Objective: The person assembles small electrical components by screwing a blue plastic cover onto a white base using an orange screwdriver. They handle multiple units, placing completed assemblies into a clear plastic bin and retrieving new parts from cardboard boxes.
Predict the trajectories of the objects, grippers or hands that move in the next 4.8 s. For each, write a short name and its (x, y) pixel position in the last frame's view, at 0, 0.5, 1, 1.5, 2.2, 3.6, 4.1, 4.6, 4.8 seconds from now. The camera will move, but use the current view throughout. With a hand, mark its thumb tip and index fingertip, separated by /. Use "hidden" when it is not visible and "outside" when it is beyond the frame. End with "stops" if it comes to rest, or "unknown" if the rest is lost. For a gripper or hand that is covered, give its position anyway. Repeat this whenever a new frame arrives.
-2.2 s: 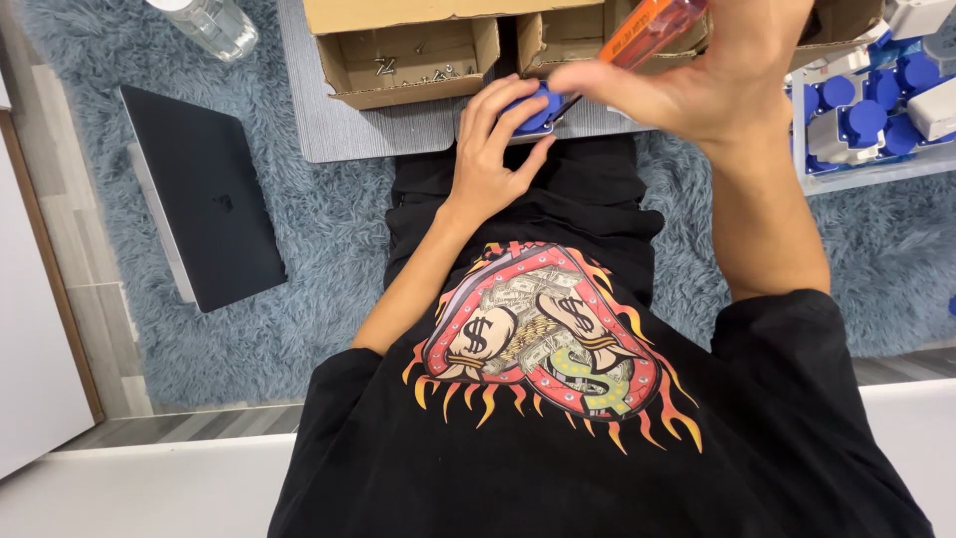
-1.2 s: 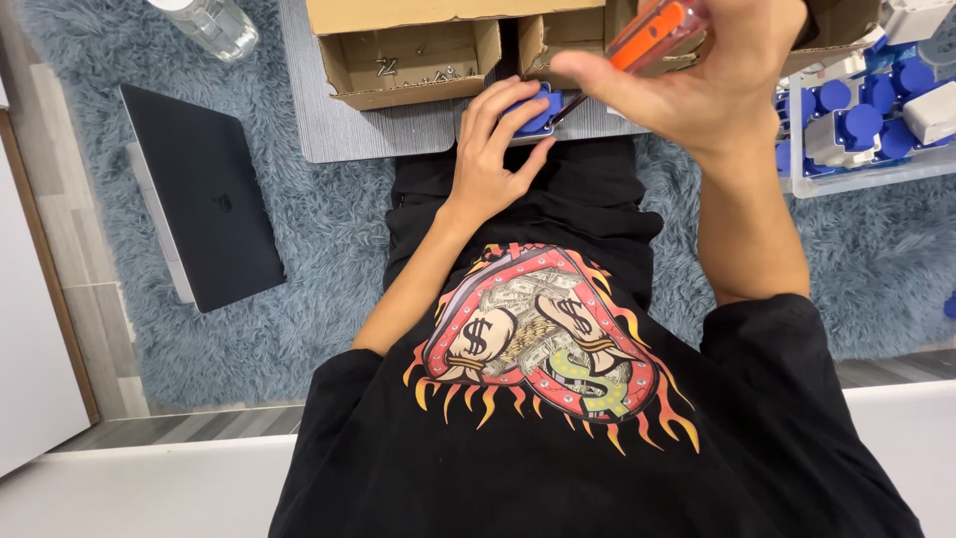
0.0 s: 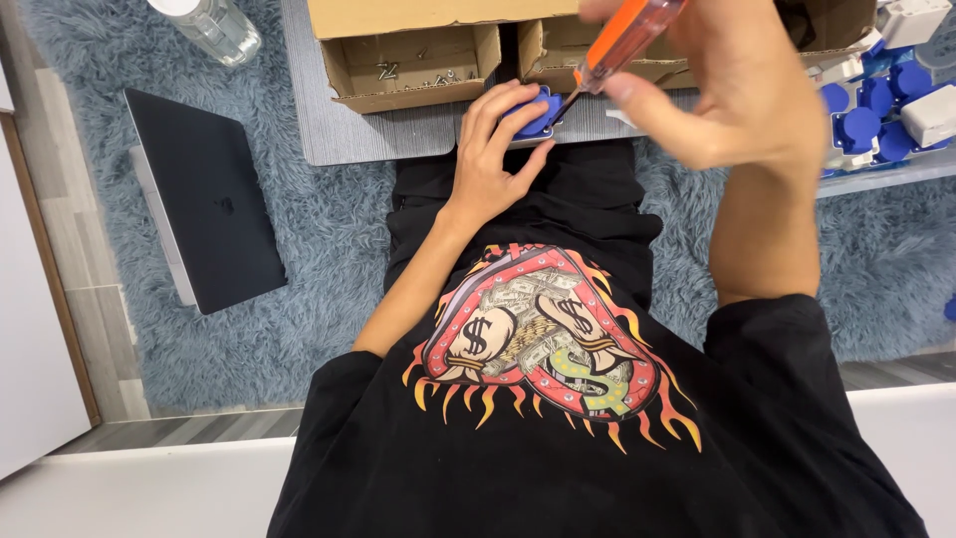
orange-handled screwdriver: (609, 52) (607, 50) (604, 48) (605, 46) (605, 53) (628, 55) (712, 20) (606, 32) (565, 32)
left hand: (549, 135)/(544, 105) (550, 136)/(544, 106) (549, 136)/(544, 105) (549, 136)/(544, 105) (549, 137)/(544, 106) (552, 132)/(542, 101) (561, 140)/(548, 102) outside/(594, 521) outside

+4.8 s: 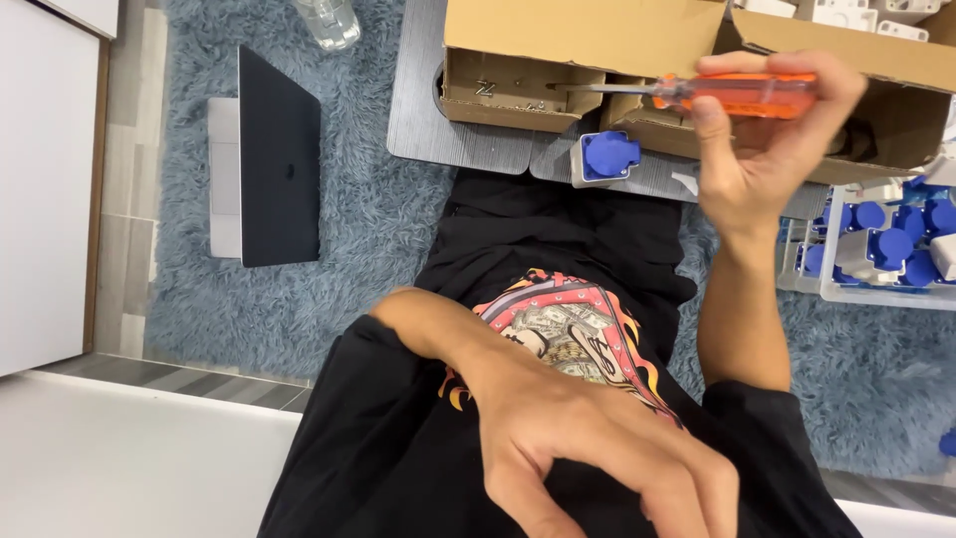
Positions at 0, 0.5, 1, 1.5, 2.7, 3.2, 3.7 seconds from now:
orange-handled screwdriver: (695, 93) (643, 86) (623, 81) (626, 82) (772, 176) (790, 169) (781, 161)
left hand: outside outside outside outside (570, 113)/(575, 103) (563, 123)/(561, 112) (567, 128)/(566, 114)
right hand: (706, 89)/(777, 68) (640, 89)/(697, 59) (620, 90)/(665, 61) (622, 91)/(671, 59) (814, 198)/(883, 188) (873, 185)/(910, 172) (865, 170)/(902, 158)

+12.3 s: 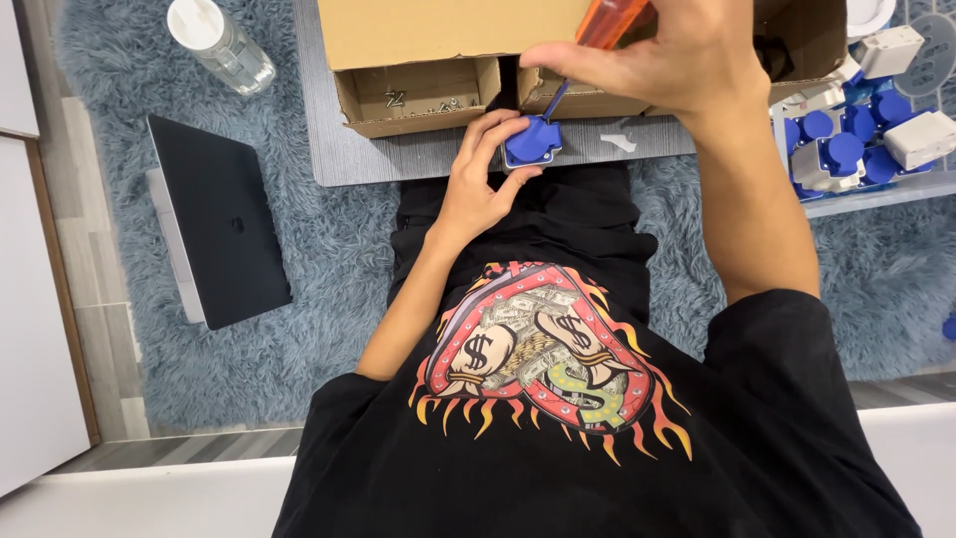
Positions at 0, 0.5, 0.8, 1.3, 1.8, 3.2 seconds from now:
orange-handled screwdriver: hidden (581, 40) (585, 38) (590, 36) (580, 44) (509, 46)

